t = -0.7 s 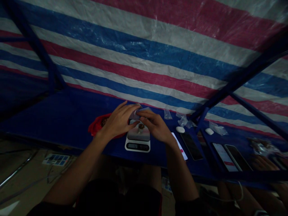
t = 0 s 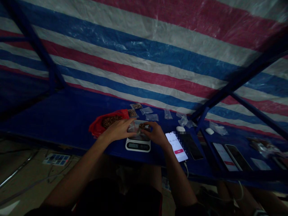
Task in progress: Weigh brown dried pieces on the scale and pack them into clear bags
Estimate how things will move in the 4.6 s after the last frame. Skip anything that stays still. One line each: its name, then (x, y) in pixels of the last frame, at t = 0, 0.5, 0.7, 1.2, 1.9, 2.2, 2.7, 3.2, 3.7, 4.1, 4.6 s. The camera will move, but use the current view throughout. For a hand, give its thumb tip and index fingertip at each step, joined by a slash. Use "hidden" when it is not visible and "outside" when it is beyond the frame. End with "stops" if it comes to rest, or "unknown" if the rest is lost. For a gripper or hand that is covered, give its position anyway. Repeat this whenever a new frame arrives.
small clear zip bag: (133, 127) (135, 126) (135, 125) (137, 118) (138, 106) (141, 110) hidden hidden hidden hidden hidden
small clear plastic weighing tray: (145, 127) (144, 126) (144, 126) (142, 115) (146, 125) (143, 127) (141, 128) stops
left hand: (135, 134)/(136, 119) (137, 132)/(140, 118) (138, 132)/(140, 119) (141, 125)/(141, 110) (143, 108)/(141, 103) (146, 115)/(145, 107) (117, 130)/(120, 127) (118, 125)/(121, 123) (120, 120)/(122, 118) (143, 128)/(146, 128) (141, 125)/(148, 126)
right hand: (142, 130)/(142, 126) (141, 130)/(138, 124) (141, 130)/(138, 125) (137, 121)/(132, 118) (143, 130)/(142, 123) (145, 129)/(145, 123) (145, 123)/(143, 120) (134, 122)/(132, 122) (149, 120)/(146, 122) (151, 120)/(148, 123) (153, 122)/(149, 123)

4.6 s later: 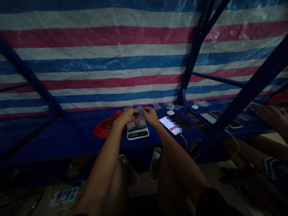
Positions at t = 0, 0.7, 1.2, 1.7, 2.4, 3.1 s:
left hand: (135, 117)/(141, 116) (115, 129)/(117, 127) (113, 125)/(116, 125) (135, 116)/(139, 114) (140, 116)/(140, 113) (141, 118)/(140, 113)
right hand: (141, 110)/(140, 112) (137, 110)/(136, 112) (140, 111)/(138, 113) (141, 110)/(140, 112) (141, 111)/(139, 113) (141, 119)/(140, 119)

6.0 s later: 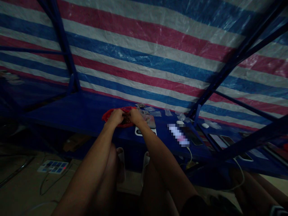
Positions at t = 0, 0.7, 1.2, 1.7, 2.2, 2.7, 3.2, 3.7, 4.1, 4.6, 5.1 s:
right hand: (130, 116)/(128, 114) (151, 116)/(148, 116) (149, 117)/(148, 117) (153, 110)/(151, 110) (154, 114)/(152, 115) stops

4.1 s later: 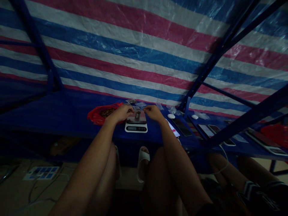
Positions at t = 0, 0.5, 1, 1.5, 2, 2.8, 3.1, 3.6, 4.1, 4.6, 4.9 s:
left hand: (133, 113)/(135, 114) (130, 119)/(132, 119) (136, 107)/(137, 108) (121, 119)/(123, 118) (118, 118)/(122, 118) (134, 110)/(136, 108) (139, 110)/(142, 109) (139, 112)/(141, 110) (137, 112)/(140, 108) stops
right hand: (144, 110)/(142, 111) (145, 110)/(143, 112) (145, 110)/(143, 112) (142, 108)/(139, 109) (142, 109)/(139, 110) (143, 109)/(141, 110) (144, 110)/(142, 112) (142, 111)/(139, 111) (141, 117)/(139, 117) (141, 110)/(139, 109) (141, 110)/(138, 111)

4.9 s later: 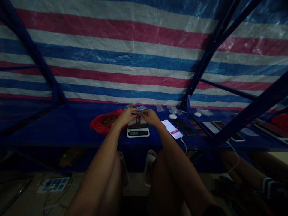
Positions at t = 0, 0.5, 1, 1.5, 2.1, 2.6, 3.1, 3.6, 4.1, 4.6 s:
small clear zip bag: (141, 108) (141, 108) (141, 108) (141, 108) (141, 108) (141, 108) (141, 108) (133, 106) (132, 103) (126, 110)
left hand: (136, 116)/(140, 112) (135, 116)/(140, 112) (136, 115)/(140, 112) (135, 116)/(140, 111) (134, 120)/(137, 118) (133, 120)/(136, 121) (127, 116)/(129, 116) (122, 114)/(124, 114) (137, 105)/(131, 98) (131, 111)/(130, 107)
right hand: (141, 114)/(138, 115) (138, 117)/(138, 117) (138, 117)/(138, 117) (138, 117)/(138, 117) (142, 113)/(141, 115) (141, 114)/(140, 116) (144, 113)/(143, 115) (132, 112)/(135, 111) (136, 101)/(134, 101) (142, 117)/(140, 112)

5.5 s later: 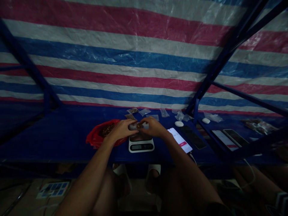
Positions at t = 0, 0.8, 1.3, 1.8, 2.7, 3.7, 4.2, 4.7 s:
small clear zip bag: (133, 127) (132, 125) (133, 120) (134, 122) (130, 120) (135, 123) (137, 124) (138, 124)
small clear plastic weighing tray: (143, 126) (140, 125) (141, 118) (144, 119) hidden hidden hidden hidden
left hand: (137, 131)/(138, 121) (137, 130)/(137, 120) (139, 124)/(136, 111) (140, 128)/(137, 113) (135, 122)/(133, 111) (134, 117)/(134, 118) (136, 118)/(136, 118) (137, 117)/(137, 119)
right hand: (140, 129)/(139, 125) (137, 126)/(134, 124) (138, 119)/(132, 112) (143, 124)/(139, 114) (137, 121)/(138, 122) (141, 120)/(141, 121) stops

